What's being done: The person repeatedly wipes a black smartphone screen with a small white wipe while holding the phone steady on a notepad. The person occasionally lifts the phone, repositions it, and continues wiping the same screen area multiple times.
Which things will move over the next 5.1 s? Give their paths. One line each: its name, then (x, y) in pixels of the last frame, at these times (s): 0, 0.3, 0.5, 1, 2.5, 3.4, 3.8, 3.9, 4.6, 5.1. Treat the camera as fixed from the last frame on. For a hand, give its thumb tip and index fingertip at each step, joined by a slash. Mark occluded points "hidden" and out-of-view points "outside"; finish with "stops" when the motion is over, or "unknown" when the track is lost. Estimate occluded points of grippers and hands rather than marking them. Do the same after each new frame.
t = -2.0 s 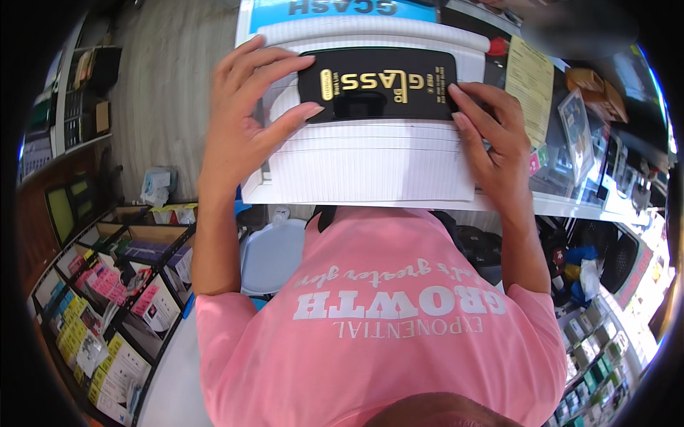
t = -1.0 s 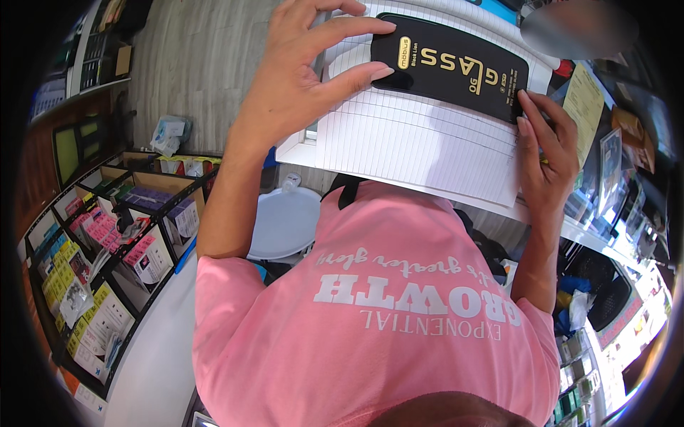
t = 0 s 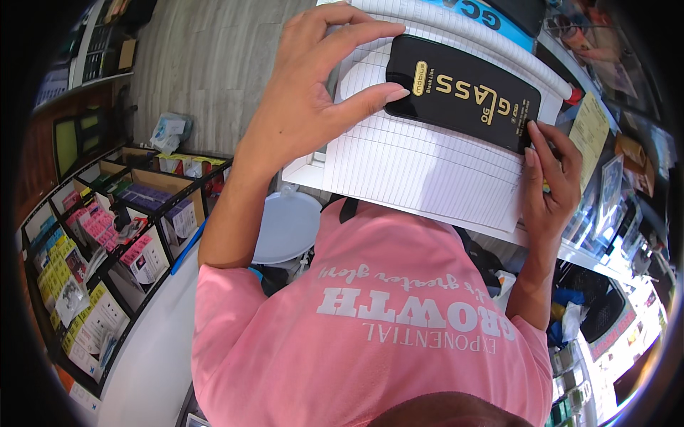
left hand: (391, 93)/(395, 32) (371, 93)/(390, 52) (368, 94)/(387, 53) (371, 93)/(384, 48) (380, 95)/(400, 55) (370, 89)/(392, 53) (365, 88)/(383, 49) (365, 89)/(384, 49) (372, 92)/(395, 55) (369, 95)/(388, 56)
right hand: (529, 153)/(530, 127) (523, 152)/(526, 127) (519, 152)/(523, 125) (545, 163)/(531, 126) (544, 161)/(530, 130) (538, 157)/(526, 128) (533, 157)/(526, 128) (533, 157)/(525, 128) (540, 157)/(528, 129) (533, 159)/(524, 130)

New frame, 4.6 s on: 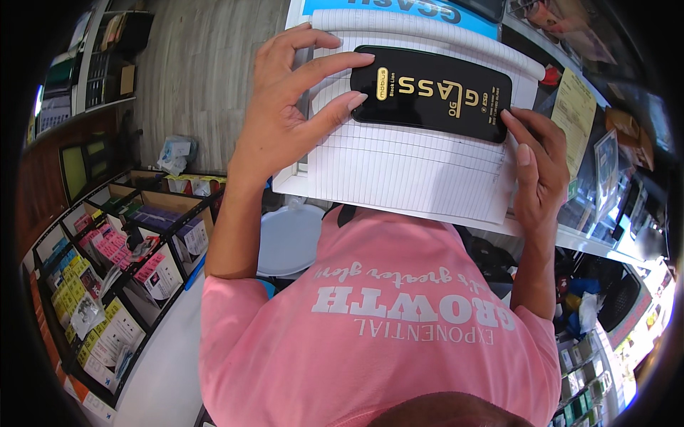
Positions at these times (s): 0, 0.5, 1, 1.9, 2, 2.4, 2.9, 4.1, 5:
left hand: (348, 103)/(363, 66) (346, 106)/(357, 67) (356, 97)/(365, 60) (351, 107)/(362, 70) (347, 108)/(359, 69) (341, 106)/(351, 67) (343, 108)/(353, 67) (347, 104)/(357, 63) (353, 83)/(354, 41)
right hand: (522, 144)/(508, 118) (516, 148)/(503, 120) (518, 140)/(505, 112) (518, 146)/(505, 118) (516, 146)/(504, 118) (514, 147)/(504, 119) (515, 146)/(503, 117) (516, 145)/(505, 116) (515, 136)/(524, 97)

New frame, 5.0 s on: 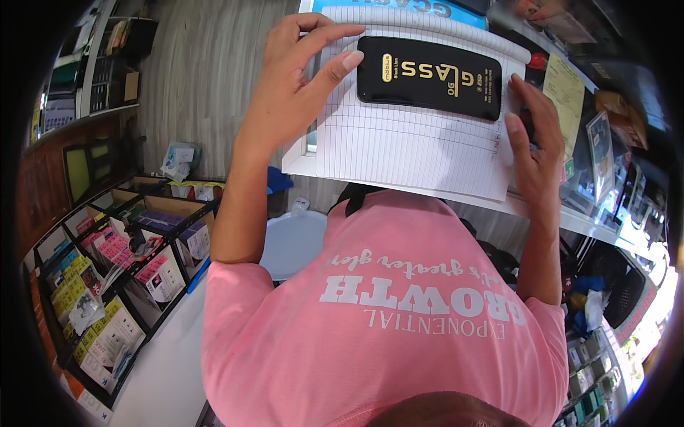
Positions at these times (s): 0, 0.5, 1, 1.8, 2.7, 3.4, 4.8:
black screen protector sheet with gold lettering: (431, 76) (447, 66) (480, 66) (549, 97) (554, 93) stops
left hand: (357, 71)/(357, 34) (361, 51)/(362, 29) (376, 111)/(361, 35) (360, 77)/(337, 29) (557, 261)/(553, 223) (595, 220)/(591, 181) (596, 243)/(585, 204)
right hand: (510, 116)/(515, 81) (469, 84)/(477, 32) (493, 95)/(507, 55) (572, 115)/(591, 110) (564, 215)/(556, 208) (517, 166)/(517, 163) (515, 132)/(517, 130)

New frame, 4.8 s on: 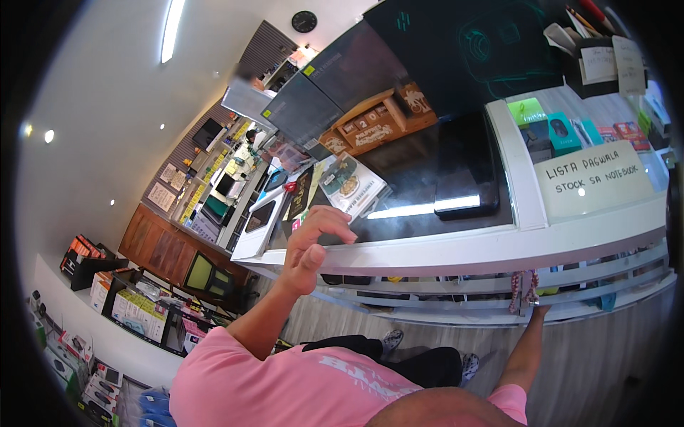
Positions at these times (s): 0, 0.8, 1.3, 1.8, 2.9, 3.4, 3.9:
bunch of pink and green wipe packets: hidden (536, 377) (474, 312) (328, 262) (347, 174) (343, 192) (296, 202)
single pink and green wipe packet: hidden hidden hidden hidden hidden (304, 189) (275, 206)
left hand: (319, 253)/(349, 239) (309, 229)/(328, 229) unknown
right hand: (541, 276)/(546, 272) (533, 372)/(539, 365) (416, 306)/(442, 272) (299, 258)/(319, 244) (328, 173)/(338, 164) (331, 192)/(342, 191) (280, 208)/(288, 199)

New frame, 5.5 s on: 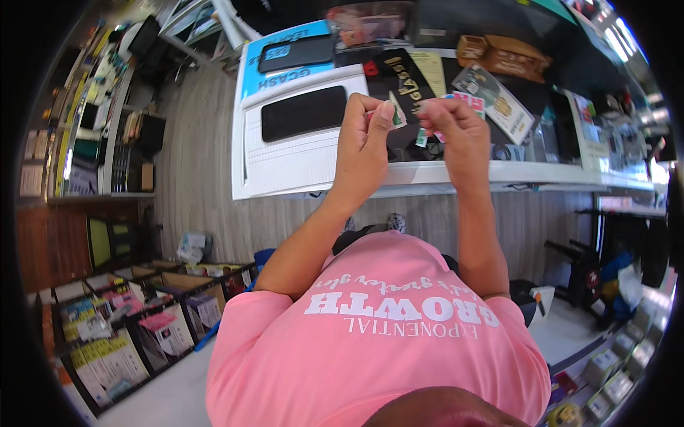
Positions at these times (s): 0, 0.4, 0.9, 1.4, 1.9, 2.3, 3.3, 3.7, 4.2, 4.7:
black smartphone: (305, 113) (305, 113) (302, 117) (305, 117) (303, 117) (301, 116) (264, 115) stops
single pink and green wipe packet: (395, 112) (227, 165) hidden hidden hidden hidden hidden hidden hidden hidden
small white wipe: hidden (369, 109) (329, 92) (327, 99) (326, 105) (325, 111) (286, 108) (285, 112) (280, 128) (284, 121)
left hand: (388, 106)/(387, 111) (221, 161)/(227, 150) (289, 153)/(277, 104) (295, 155)/(282, 105) (292, 153)/(282, 105) (290, 154)/(276, 103) (276, 119)/(279, 116) (273, 124)/(271, 119) (266, 125)/(280, 128) (279, 138)/(278, 131)
right hand: (422, 108)/(415, 102) (371, 101)/(366, 100) (327, 94)/(332, 88) (316, 136)/(319, 121) (331, 140)/(328, 124) (330, 124)/(327, 113) (289, 108)/(286, 107) (287, 117)/(287, 108) (276, 136)/(284, 127) (280, 124)/(287, 120)

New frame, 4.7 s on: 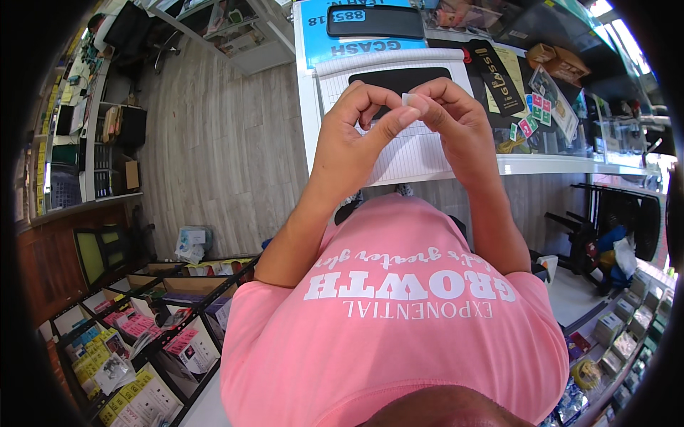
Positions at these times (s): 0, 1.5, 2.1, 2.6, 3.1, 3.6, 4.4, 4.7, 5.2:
small white wipe: (408, 99) (404, 98) (423, 93) (418, 92) (416, 89) (410, 91) (424, 82) (424, 80) (426, 89)
left hand: (412, 119)/(399, 109) (385, 137)/(366, 76) (381, 138)/(363, 76) (378, 137)/(360, 76) (394, 113)/(380, 71) (403, 90)/(396, 83) (395, 99)/(389, 81) (373, 136)/(352, 81) (379, 132)/(362, 75)
right hand: (414, 103)/(410, 99) (415, 114)/(404, 94) (431, 85)/(432, 75) (432, 96)/(428, 85) (428, 94)/(428, 86) (416, 95)/(417, 89) (430, 90)/(418, 77) (427, 87)/(428, 77) (425, 112)/(415, 93)

